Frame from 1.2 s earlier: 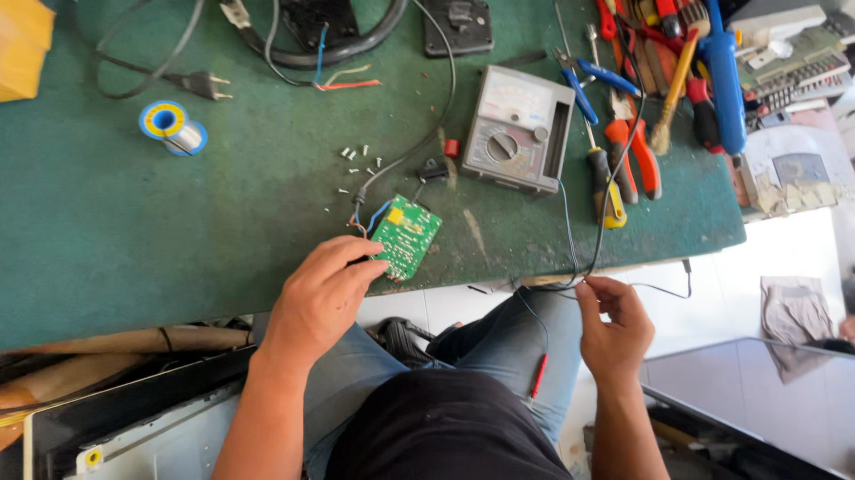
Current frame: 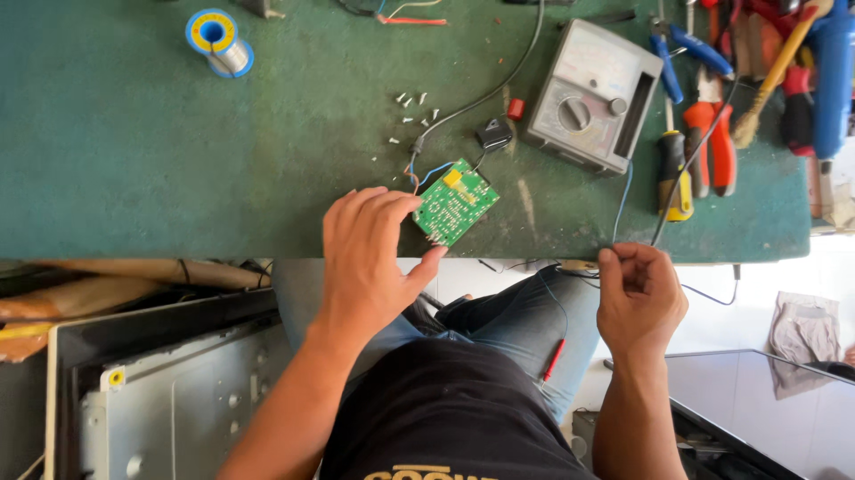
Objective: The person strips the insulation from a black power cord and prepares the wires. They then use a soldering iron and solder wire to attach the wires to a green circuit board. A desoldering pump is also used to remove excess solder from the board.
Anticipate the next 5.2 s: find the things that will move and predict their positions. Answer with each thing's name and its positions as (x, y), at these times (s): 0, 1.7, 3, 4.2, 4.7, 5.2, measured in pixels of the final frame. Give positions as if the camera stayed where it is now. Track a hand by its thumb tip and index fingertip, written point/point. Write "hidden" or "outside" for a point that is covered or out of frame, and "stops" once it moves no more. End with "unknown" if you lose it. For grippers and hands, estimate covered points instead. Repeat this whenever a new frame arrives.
orange-handled soldering iron: hidden hidden (542, 300) (558, 301) (595, 332) (599, 320)
blue and yellow solder wire spool: (220, 43) (220, 43) (220, 43) (220, 43) (220, 43) (263, 142)
left hand: (442, 248)/(417, 201) (407, 231)/(402, 230) (404, 219)/(422, 238) (365, 199)/(369, 200) (245, 122)/(236, 90) (282, 154)/(255, 99)

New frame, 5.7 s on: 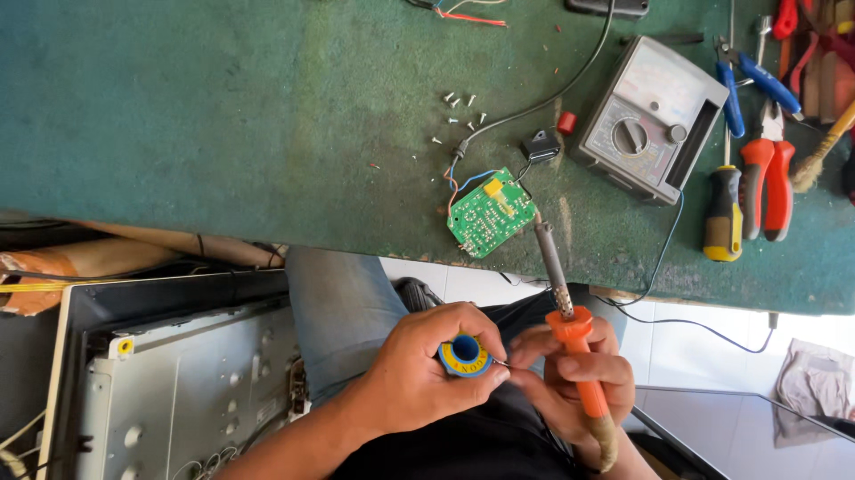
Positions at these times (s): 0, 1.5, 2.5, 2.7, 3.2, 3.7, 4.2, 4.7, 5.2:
green circuit board: (492, 213) (489, 211) (489, 211) (490, 210) (488, 209) (489, 210) (489, 210) (489, 211) (478, 196)
orange-handled soldering iron: (577, 347) (576, 339) (576, 338) (577, 338) (577, 338) (574, 340) (573, 339) (585, 341) (610, 387)
blue and yellow solder wire spool: (464, 356) (428, 278) (434, 278) (434, 278) (432, 278) (437, 280) (440, 278) (436, 276) (340, 161)
left hand: (506, 369)/(498, 354) (453, 259)/(447, 265) (457, 262)/(452, 264) (458, 261)/(452, 265) (457, 260)/(450, 262) (456, 262)/(454, 267) (456, 258)/(455, 264) (457, 256)/(452, 256) (366, 159)/(352, 131)
right hand: (516, 381)/(566, 366) (573, 344)/(576, 328) (567, 341)/(572, 326) (567, 339)/(571, 326) (570, 341)/(574, 328) (567, 343)/(571, 330) (567, 341)/(571, 327) (579, 342)/(580, 332) (607, 392)/(602, 369)

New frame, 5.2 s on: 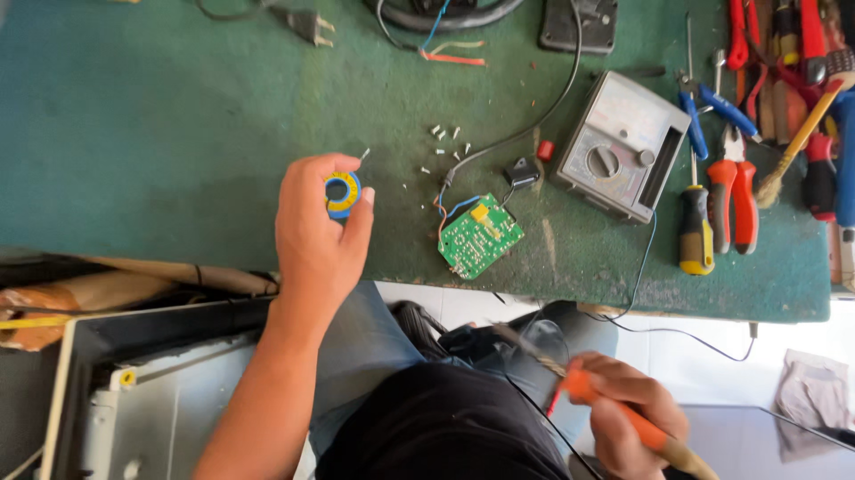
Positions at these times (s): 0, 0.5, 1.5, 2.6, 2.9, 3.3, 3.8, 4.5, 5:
orange-handled soldering iron: (601, 400) (725, 394) outside (650, 401) (692, 386) (754, 407) (578, 440) (557, 340) (558, 348)
blue and yellow solder wire spool: (339, 195) (335, 176) (334, 168) stops
blue desoldering pump with yellow cap: (846, 147) (846, 147) outside (380, 337) (404, 358) (462, 396) (446, 378) (421, 207) (431, 208)
left hand: (364, 192)/(350, 168) (373, 179)/(333, 130) (464, 263)/(428, 192) (381, 383)/(370, 316) (404, 395)/(414, 353) (495, 448)/(472, 376) outside/(537, 409) (433, 237)/(408, 201) (447, 239)/(414, 201)
right hand: (598, 405)/(592, 383) (723, 398)/(724, 381) outside (668, 455)/(673, 407) (740, 446)/(723, 396) outside/(773, 417) outside/(602, 439) (550, 341)/(559, 329) (549, 348)/(561, 342)

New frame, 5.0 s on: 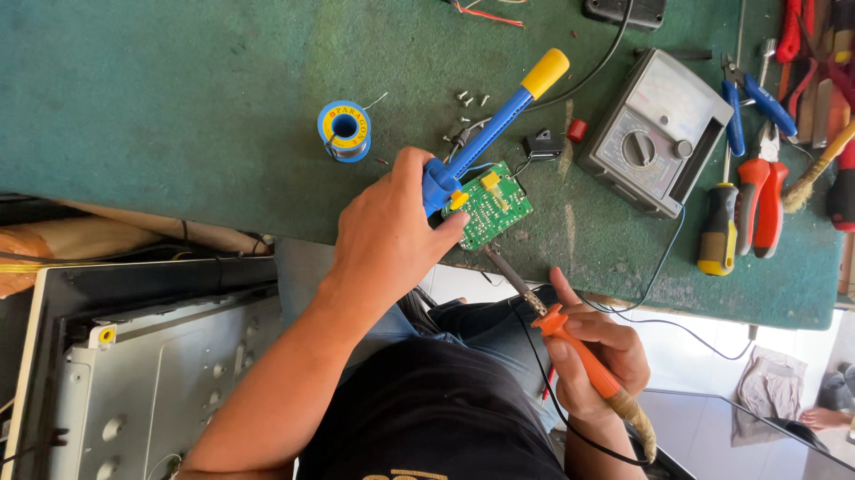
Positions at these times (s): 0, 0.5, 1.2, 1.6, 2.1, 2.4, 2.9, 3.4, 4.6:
orange-handled soldering iron: (569, 341) (572, 343) (568, 344) (568, 344) (568, 343) (591, 351) (598, 328) (587, 346) (574, 346)
blue desoldering pump with yellow cap: (444, 180) (457, 178) (453, 179) (439, 176) (441, 225) (331, 174) (333, 204) (335, 231) (442, 243)
left hand: (460, 216)/(429, 172) (473, 219)/(439, 174) (472, 220)/(436, 174) (485, 210)/(434, 164) (450, 322)/(456, 177) (268, 242)/(358, 130) (243, 227)/(353, 172) (302, 316)/(353, 181) (450, 322)/(458, 192)
right hand: (560, 340)/(572, 336) (563, 344)/(573, 337) (558, 345)/(567, 338) (558, 343)/(567, 335) (555, 340)/(564, 331) (579, 350)/(590, 335) (520, 340)/(590, 346) (581, 358)/(597, 335) (571, 341)/(569, 329)

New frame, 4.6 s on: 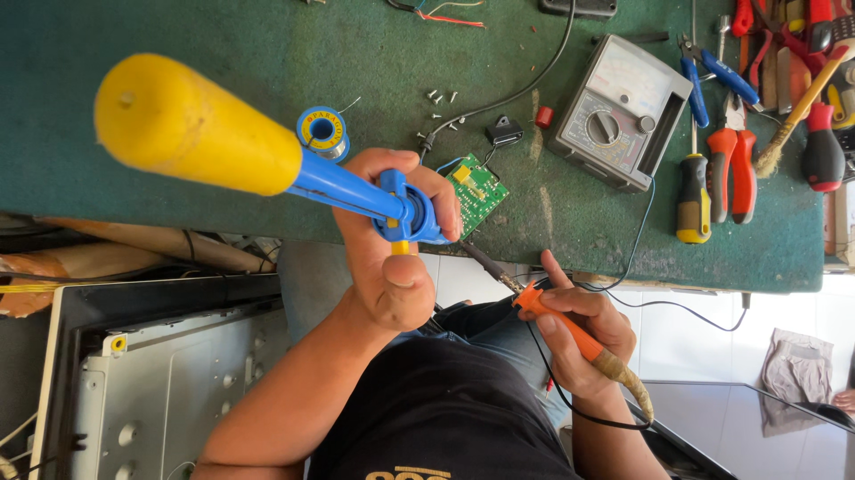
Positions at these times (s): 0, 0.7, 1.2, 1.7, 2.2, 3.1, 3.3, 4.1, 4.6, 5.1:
orange-handled soldering iron: (553, 319) (556, 320) (647, 314) (579, 349) (582, 326) (552, 314) (551, 313) (552, 313) (554, 314) (608, 337)
blue desoldering pump with yellow cap: (394, 211) (427, 234) (406, 253) (458, 357) (423, 202) (430, 190) (420, 181) (413, 176) (429, 191) (327, 226)
left hand: (400, 272)/(411, 170) (454, 288)/(455, 193) (430, 327)/(397, 237) (534, 445)/(504, 354) (433, 234)/(415, 187) (440, 221)/(416, 181) (447, 213)/(411, 173) (437, 243)/(442, 142) (452, 251)/(455, 154) (341, 296)/(345, 173)
right hand: (549, 315)/(548, 303) (548, 316)/(547, 303) (673, 333)/(662, 316) (618, 382)/(600, 345) (585, 325)/(588, 319) (543, 308)/(547, 303) (543, 307)/(547, 301) (542, 306)/(546, 300) (542, 306)/(546, 299) (606, 335)/(606, 324)

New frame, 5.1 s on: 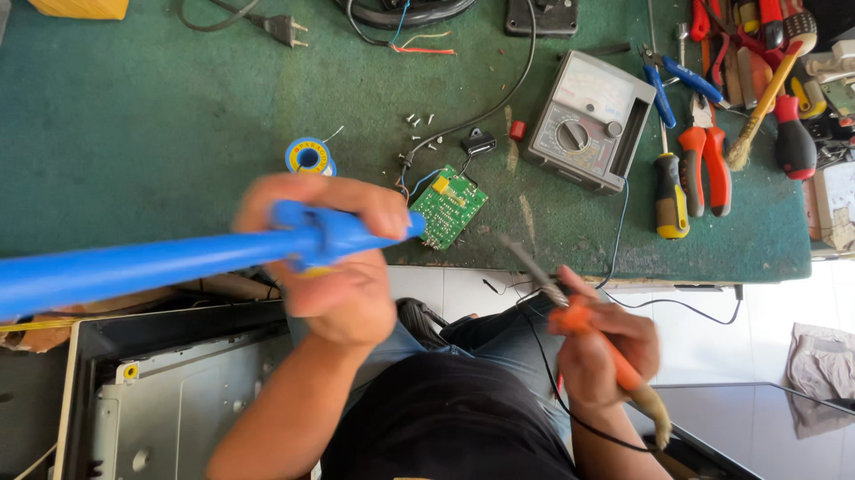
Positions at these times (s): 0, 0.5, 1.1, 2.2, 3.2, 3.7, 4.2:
orange-handled soldering iron: (590, 333) (619, 349) (614, 308) (579, 328) (527, 319) (558, 308) (529, 313)
blue and yellow solder wire spool: (310, 160) (310, 160) (310, 160) (316, 172) (423, 333) (372, 238) (387, 248)
blue desoldering pump with yellow cap: (301, 240) (473, 377) (384, 218) (252, 140) stops
left hand: (312, 298)/(317, 194) (492, 456)/(461, 359) (398, 247)/(374, 213) (329, 187)/(309, 144) (434, 352)/(449, 308) (399, 229)/(384, 220) (407, 245)/(397, 234)
right hand: (588, 332)/(588, 322) (690, 391)/(651, 348) (615, 308)/(626, 299) (584, 339)/(589, 318) (479, 341)/(521, 325) (558, 326)/(577, 292) (525, 315)/(525, 302)

